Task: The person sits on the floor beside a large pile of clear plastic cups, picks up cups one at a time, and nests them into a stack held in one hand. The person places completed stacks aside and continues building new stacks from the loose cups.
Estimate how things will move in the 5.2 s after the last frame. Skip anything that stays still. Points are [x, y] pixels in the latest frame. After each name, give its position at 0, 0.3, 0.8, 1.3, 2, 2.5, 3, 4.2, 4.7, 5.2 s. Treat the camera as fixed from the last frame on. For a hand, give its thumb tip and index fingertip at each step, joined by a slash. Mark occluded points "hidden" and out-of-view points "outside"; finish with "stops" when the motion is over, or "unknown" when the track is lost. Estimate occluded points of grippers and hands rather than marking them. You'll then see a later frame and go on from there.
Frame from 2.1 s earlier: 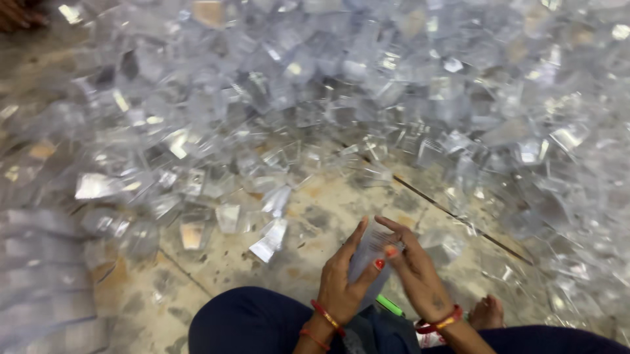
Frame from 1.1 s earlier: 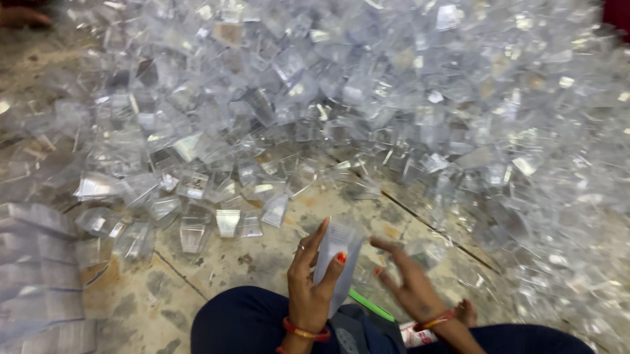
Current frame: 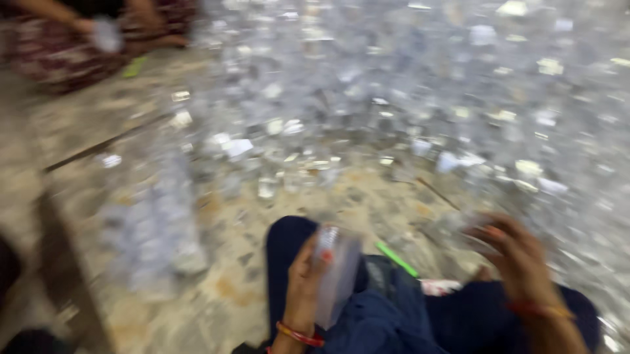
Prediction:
stack of clear plastic cups: [337, 275] [199, 315] [168, 275] [173, 276] [192, 238] [192, 238] [192, 238] [192, 238] hidden hidden
stack of clear plastic cups: hidden hidden hidden hidden [340, 211] [347, 212] [375, 238] [373, 234] [346, 227] [347, 222]
clear plastic cup: [474, 232] [477, 262] [461, 265] [434, 277] [419, 220] [397, 234] [412, 228] [394, 230] hidden hidden
left hand: [329, 252]/[327, 229] [182, 310]/[196, 292] [124, 320]/[152, 277] [132, 312]/[155, 276] [334, 201]/[340, 199] [338, 199]/[347, 199] [387, 239]/[381, 214] [384, 231]/[380, 222] [327, 212]/[341, 211] [331, 209]/[338, 206]
right hand: [495, 234]/[484, 223] [503, 254]/[496, 246] [488, 263]/[479, 251] [453, 277]/[449, 260] [422, 221]/[421, 210] [389, 242]/[395, 227] [431, 229]/[414, 234] [409, 230]/[408, 217] [348, 186]/[349, 176] [364, 196]/[354, 186]

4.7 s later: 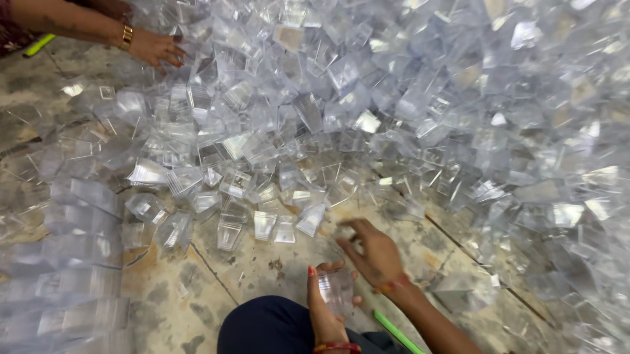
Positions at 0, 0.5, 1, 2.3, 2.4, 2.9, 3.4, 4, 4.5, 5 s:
stack of clear plastic cups: [336, 292] [337, 291] [332, 290] [359, 292] [359, 295] [364, 307] [376, 311] [377, 310] [369, 310] [374, 306]
clear plastic cup: hidden hidden hidden [373, 269] [371, 271] [386, 283] [390, 286] [389, 289] [401, 281] [442, 291]
left hand: [310, 271]/[328, 265] [316, 272]/[325, 262] [310, 273]/[320, 262] [378, 284]/[363, 267] [373, 282]/[367, 275] [376, 287]/[372, 291] [383, 293]/[378, 285] [384, 292]/[378, 282] [381, 292]/[377, 282] [378, 288]/[379, 284]
right hand: [340, 242]/[341, 226] [360, 250]/[347, 235] [303, 226]/[301, 218] [393, 266]/[379, 268] [395, 269]/[378, 268] [401, 286]/[393, 289] [397, 299]/[391, 279] [399, 292]/[387, 289] [423, 280]/[412, 278] [452, 277]/[440, 272]

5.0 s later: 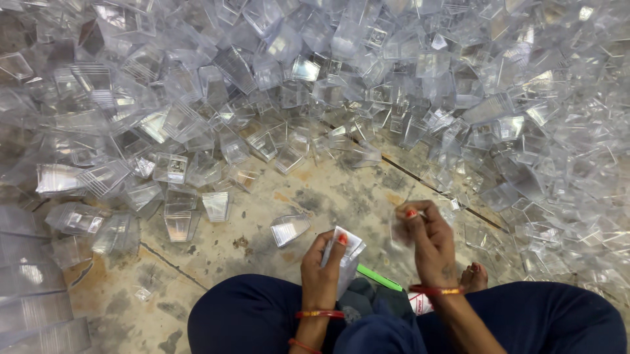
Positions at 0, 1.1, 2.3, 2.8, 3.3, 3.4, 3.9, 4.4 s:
stack of clear plastic cups: [344, 258] [333, 272] [321, 255] [318, 258] [318, 258] [318, 258] [361, 267] [290, 252]
clear plastic cup: [405, 228] [446, 262] hidden hidden hidden hidden hidden hidden
clear plastic cup: hidden hidden [354, 214] [373, 247] [370, 244] [370, 244] [382, 230] hidden
clear plastic cup: [289, 230] [289, 230] [289, 230] [289, 230] [289, 230] [289, 230] [289, 230] [315, 228]
left hand: [344, 240]/[346, 236] [332, 244]/[335, 237] [277, 239]/[317, 225] [274, 240]/[313, 227] [276, 239]/[315, 226] [278, 239]/[315, 225] [361, 241]/[347, 221] [279, 239]/[273, 220]
right hand: [412, 213]/[401, 210] [458, 236]/[447, 237] [349, 217]/[349, 202] [381, 235]/[376, 237] [377, 237]/[375, 237] [378, 237]/[374, 236] [400, 218]/[387, 219] [288, 227]/[274, 199]

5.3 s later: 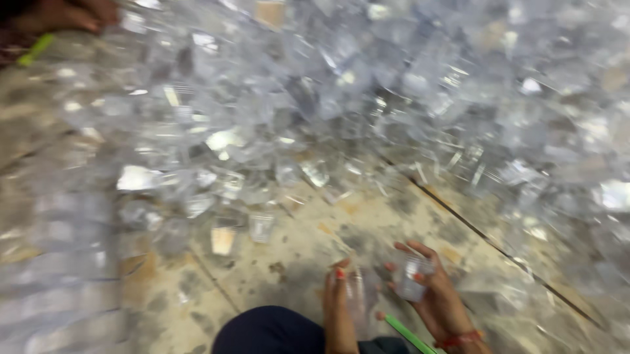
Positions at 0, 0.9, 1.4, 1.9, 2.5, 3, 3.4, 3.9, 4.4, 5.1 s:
stack of clear plastic cups: [360, 298] [369, 302] [372, 302] [372, 303] [394, 309] [349, 280] [348, 276] [373, 278] [362, 281] [400, 320]
left hand: [339, 270]/[345, 257] [339, 270]/[352, 264] [341, 270]/[354, 264] [341, 269]/[354, 263] [390, 294]/[373, 262] [343, 257]/[330, 247] [341, 248]/[329, 244] [389, 275]/[364, 248] [376, 275]/[346, 247] [415, 320]/[399, 262]
right hand: [416, 274]/[410, 244] [416, 270]/[410, 244] [417, 266]/[408, 245] [421, 263]/[407, 246] [434, 264]/[416, 256] [371, 230]/[368, 210] [350, 199]/[346, 192] [377, 232]/[380, 251] [358, 185]/[364, 166] [431, 282]/[418, 275]

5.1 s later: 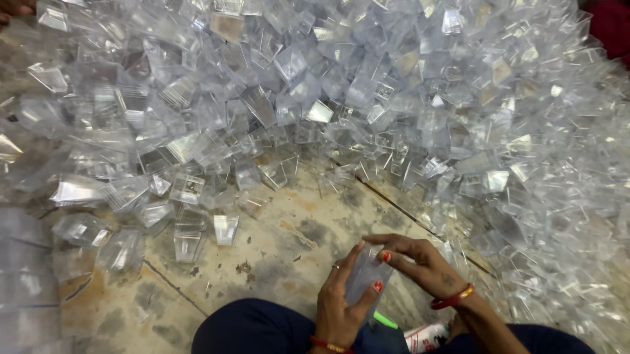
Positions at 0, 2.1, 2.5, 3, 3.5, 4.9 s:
stack of clear plastic cups: [368, 280] outside outside outside hidden hidden
left hand: [377, 284]/[359, 241] outside outside [274, 331]/[277, 309] [341, 256]/[335, 241] [312, 230]/[304, 220]
right hand: [385, 253]/[374, 250] [366, 280]/[363, 283] [366, 281]/[363, 283] [378, 311]/[371, 313] [405, 281]/[389, 278] [322, 186]/[334, 167]

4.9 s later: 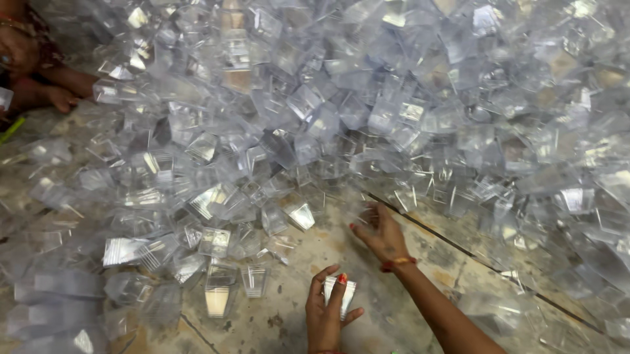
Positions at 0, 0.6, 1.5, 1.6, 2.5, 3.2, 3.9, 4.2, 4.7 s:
stack of clear plastic cups: [339, 296] [322, 292] [332, 293] [327, 297] [308, 299] [308, 299] [322, 292] [329, 296] [350, 320]
green utility knife: outside outside outside outside outside outside outside outside [429, 318]
left hand: [343, 278]/[335, 265] [306, 273]/[311, 262] [314, 270]/[322, 260] [304, 273]/[318, 263] [287, 279]/[293, 269] [287, 283]/[291, 277] [300, 271]/[304, 263] [296, 274]/[323, 263] [324, 286]/[350, 279]
right hand: [351, 225]/[364, 202] [293, 224]/[295, 198] [342, 235]/[334, 237] [312, 234]/[309, 223] [294, 242]/[296, 246] [300, 243]/[297, 240] [335, 245]/[330, 253] [416, 339]/[415, 330] [435, 344]/[434, 338]

